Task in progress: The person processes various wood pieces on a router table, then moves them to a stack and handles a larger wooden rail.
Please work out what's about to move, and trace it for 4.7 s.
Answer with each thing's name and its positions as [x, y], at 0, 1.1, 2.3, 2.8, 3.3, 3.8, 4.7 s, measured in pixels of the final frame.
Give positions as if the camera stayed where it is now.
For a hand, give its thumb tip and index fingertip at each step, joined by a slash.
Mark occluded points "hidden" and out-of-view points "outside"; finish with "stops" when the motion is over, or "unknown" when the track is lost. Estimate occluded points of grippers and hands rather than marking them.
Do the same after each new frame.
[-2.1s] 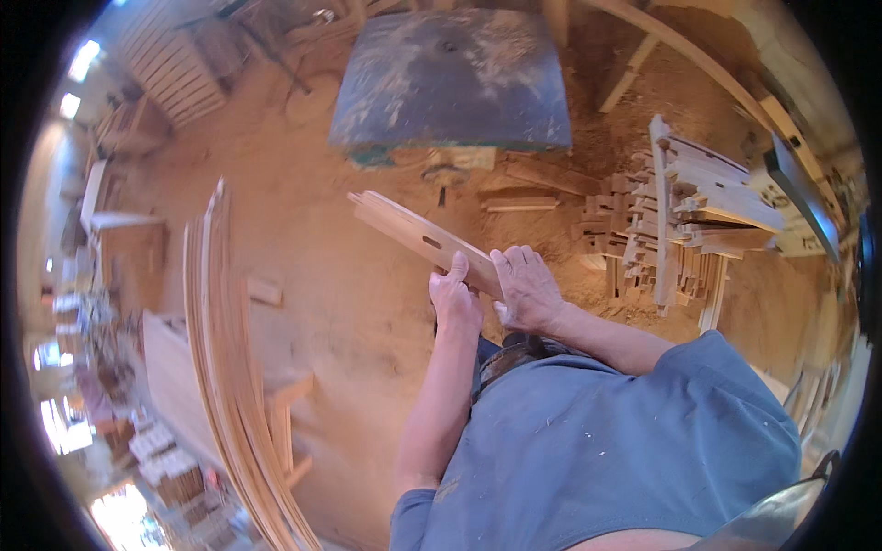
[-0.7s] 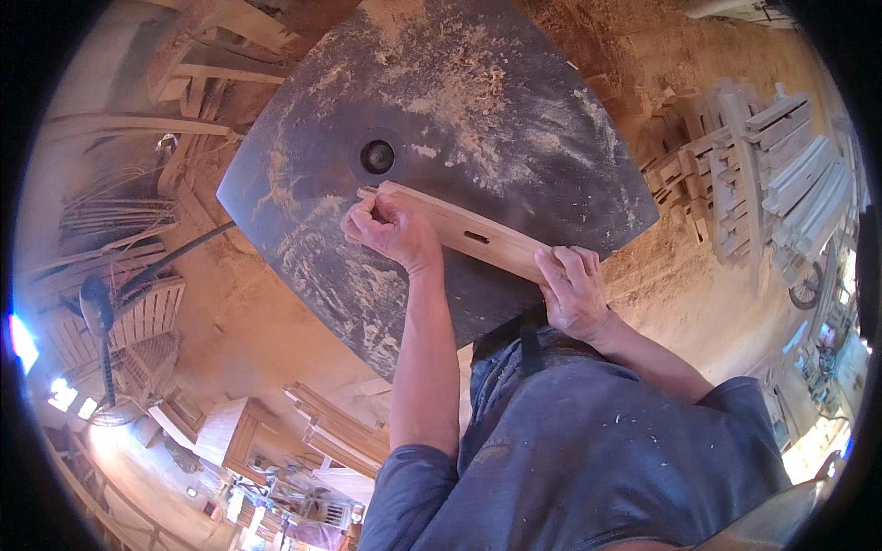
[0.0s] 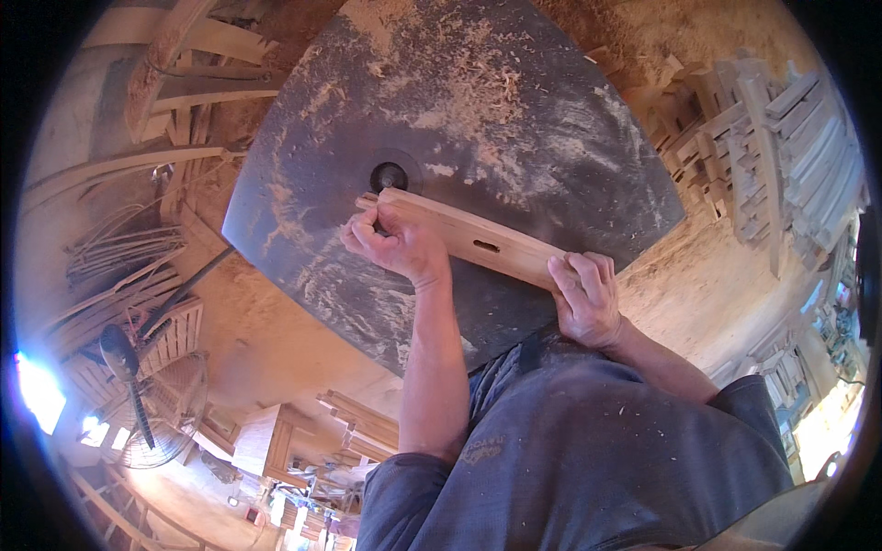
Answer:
pair of light mortised wooden rails: [480, 242] [377, 212] [454, 250] [486, 252] [479, 245] [467, 236] [415, 213]
left hand: [384, 212]/[380, 213] [271, 204]/[263, 206] [369, 241]/[340, 233] [407, 237]/[397, 241] [409, 224]/[398, 232] [385, 222]/[378, 227] [327, 221]/[324, 227]
right hand: [563, 288]/[554, 262] [456, 250]/[435, 219] [546, 294]/[540, 258] [582, 294]/[573, 261] [576, 297]/[567, 266] [565, 288]/[555, 254] [523, 245]/[502, 209]

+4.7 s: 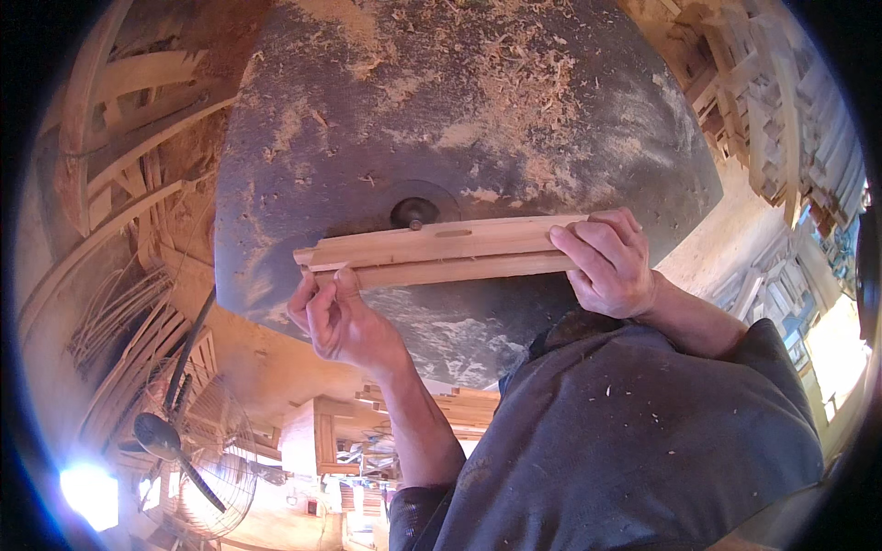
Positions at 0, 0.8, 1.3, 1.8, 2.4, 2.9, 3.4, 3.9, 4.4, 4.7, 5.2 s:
pair of light mortised wooden rails: [452, 248] [428, 268] [409, 259] [404, 255] [368, 262] [330, 287] [334, 408] [377, 461] [492, 465] [563, 442] [513, 410]
left hand: [342, 274]/[343, 284] [326, 272]/[287, 290] [316, 260]/[264, 281] [313, 253]/[257, 278] [278, 266]/[234, 295] [260, 307]/[236, 344] [261, 421]/[261, 425] [295, 452]/[277, 413] [418, 475]/[383, 436] [467, 467]/[435, 422] [445, 414]/[432, 370]
right hand: [577, 258]/[558, 233] [548, 276]/[527, 255] [528, 271]/[508, 257] [530, 272]/[509, 256] [485, 289]/[460, 269] [388, 312]/[378, 300] [440, 423]/[411, 359] [499, 460]/[461, 443] [597, 422]/[602, 409] [638, 404]/[645, 383] [601, 390]/[597, 356]

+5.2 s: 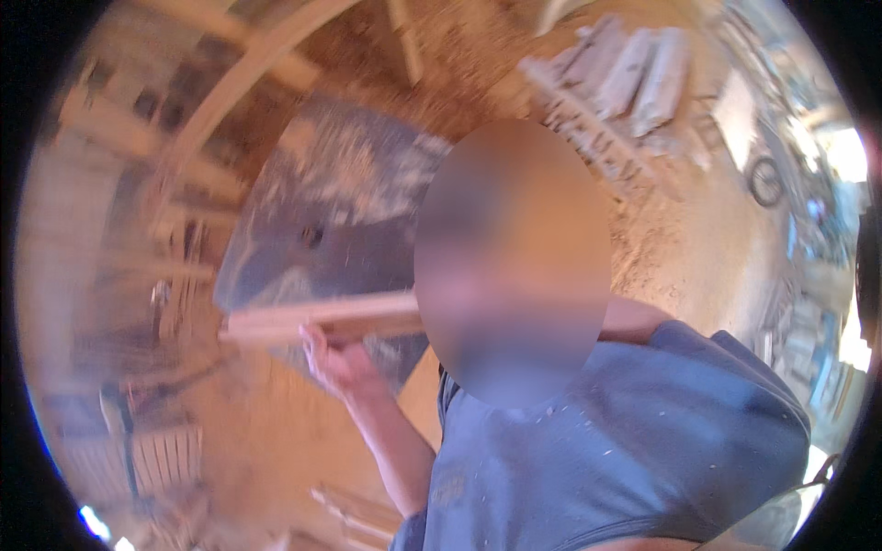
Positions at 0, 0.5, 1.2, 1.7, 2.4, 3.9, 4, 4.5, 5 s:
pair of light mortised wooden rails: [345, 317] [386, 216] [694, 152] [688, 144] stops
pair of brownish mortised wooden rails: hidden hidden [671, 108] [671, 108] [664, 107] [514, 72] [490, 94] [407, 274] [364, 292]
left hand: [305, 322]/[311, 306] [379, 221]/[360, 202] [508, 255]/[490, 228] [496, 255]/[481, 240] [559, 63]/[541, 52] [546, 144]/[535, 127] [533, 157]/[517, 138] [380, 268]/[378, 257] [309, 298]/[304, 294]
right hand: [431, 326]/[419, 293] [445, 290]/[450, 220] [663, 177]/[676, 187] [665, 114]/[669, 112] [659, 114]/[666, 103] [550, 186]/[547, 141] [545, 211]/[534, 164] [497, 287]/[463, 253] [440, 287]/[407, 253]

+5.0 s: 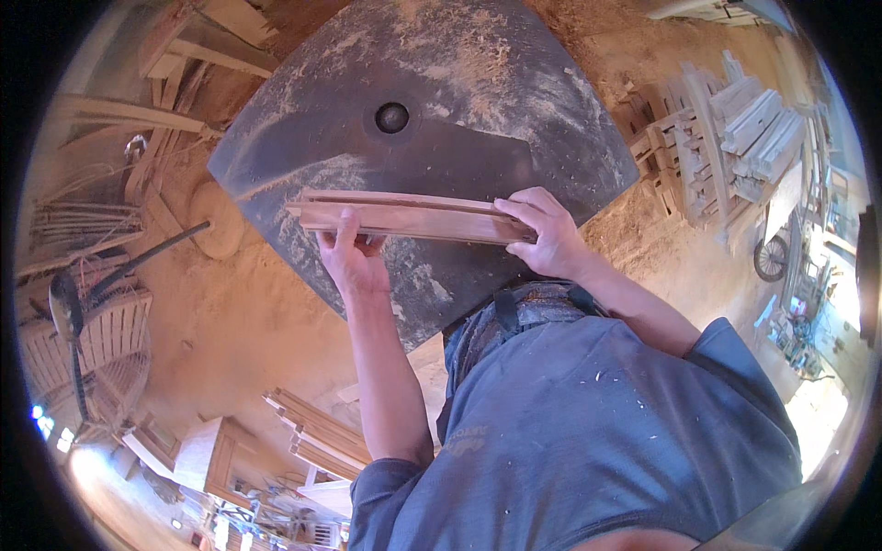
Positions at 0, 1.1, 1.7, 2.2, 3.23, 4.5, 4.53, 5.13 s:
pair of brownish mortised wooden rails: [418, 218] [464, 197] [454, 193] [444, 184] [384, 158] [280, 201] [277, 201] [458, 204]
left hand: [347, 211]/[335, 200] [408, 175]/[396, 183] [402, 166]/[388, 172] [382, 159]/[372, 166] [295, 160]/[290, 167] [264, 198]/[262, 199] [264, 198]/[260, 198] [508, 207]/[515, 186]
right hand: [518, 245]/[503, 197] [561, 224]/[551, 187] [551, 221]/[537, 189] [541, 210]/[525, 177] [462, 171]/[436, 131] [337, 236]/[311, 205] [343, 242]/[315, 212] [566, 219]/[553, 184]

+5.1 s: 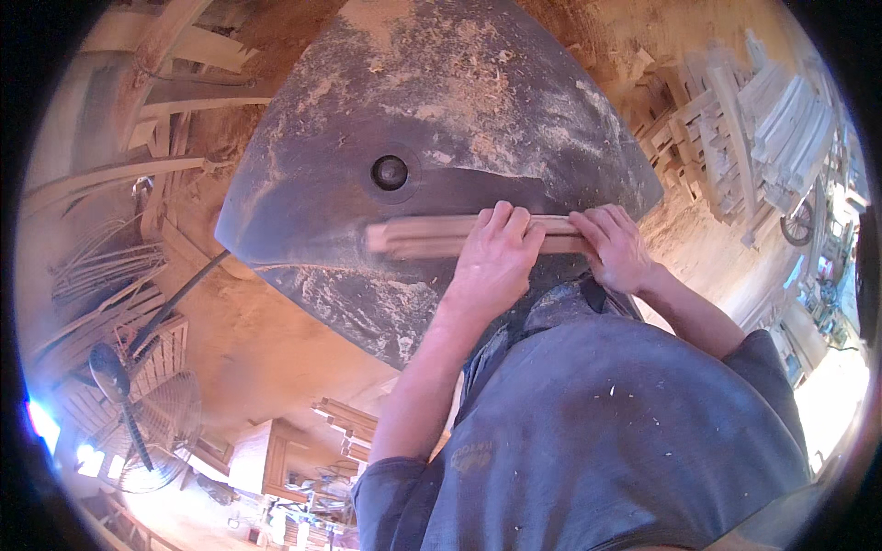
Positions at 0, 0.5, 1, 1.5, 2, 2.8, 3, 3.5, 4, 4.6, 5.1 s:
pair of brownish mortised wooden rails: [475, 236] [498, 234] [489, 219] [484, 215] [473, 210] [443, 204] [435, 202] [421, 201] [410, 199] [406, 200] [392, 211]
left hand: [526, 255]/[531, 234] [426, 246]/[408, 246] [421, 229]/[412, 234] [415, 223]/[405, 227] [399, 222]/[390, 223] [366, 221]/[356, 227] [358, 223]/[350, 228] [342, 227]/[333, 233] [334, 228]/[326, 236] [334, 226]/[325, 234] [311, 206]/[268, 235]
right hand: [587, 252]/[572, 221] [598, 255]/[587, 222] [590, 244]/[575, 212] [580, 245]/[564, 223] [572, 236]/[554, 215] [548, 229]/[520, 201] [542, 226]/[511, 196] [524, 218]/[490, 188] [513, 214]/[476, 184] [513, 207]/[478, 184] [489, 226]/[460, 197]

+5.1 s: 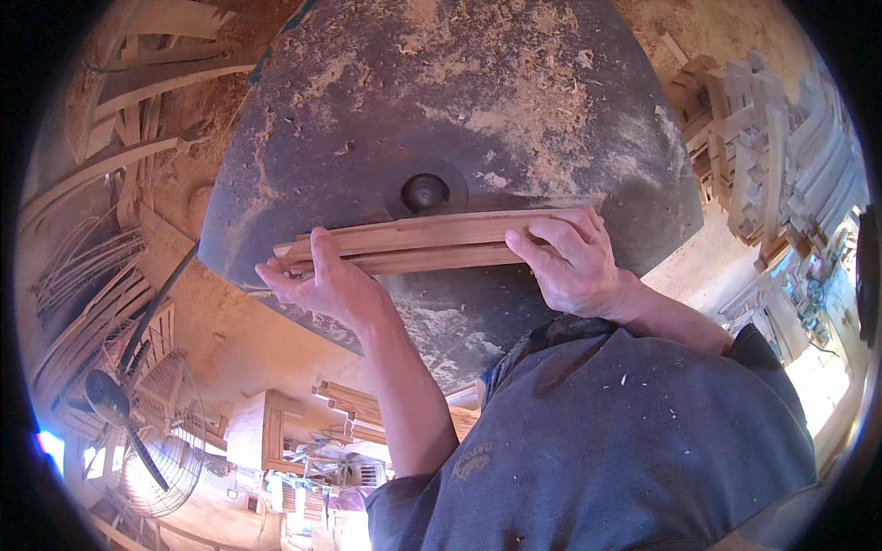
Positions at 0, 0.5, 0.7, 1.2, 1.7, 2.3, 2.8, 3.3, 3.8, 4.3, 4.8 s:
pair of brownish mortised wooden rails: [425, 242] [418, 235] [417, 232] [406, 233] [374, 244] [339, 265] [319, 352] [370, 396] [652, 337] [787, 260] [793, 226]
left hand: [317, 231]/[264, 261] [311, 226]/[252, 254] [307, 223]/[251, 252] [300, 226]/[243, 255] [276, 249]/[232, 287] [251, 293]/[228, 329] [246, 375]/[225, 382] [259, 418]/[262, 364] [687, 426]/[689, 363] [669, 349]/[669, 304] [666, 342]/[659, 298]
right hand: [538, 262]/[514, 235] [532, 256]/[509, 229] [530, 256]/[507, 228] [522, 259]/[490, 230] [466, 258]/[438, 238] [384, 279]/[370, 263] [427, 346]/[385, 301] [530, 361]/[507, 367] [655, 337]/[695, 318] [757, 267]/[759, 267] [769, 214]/[782, 230]

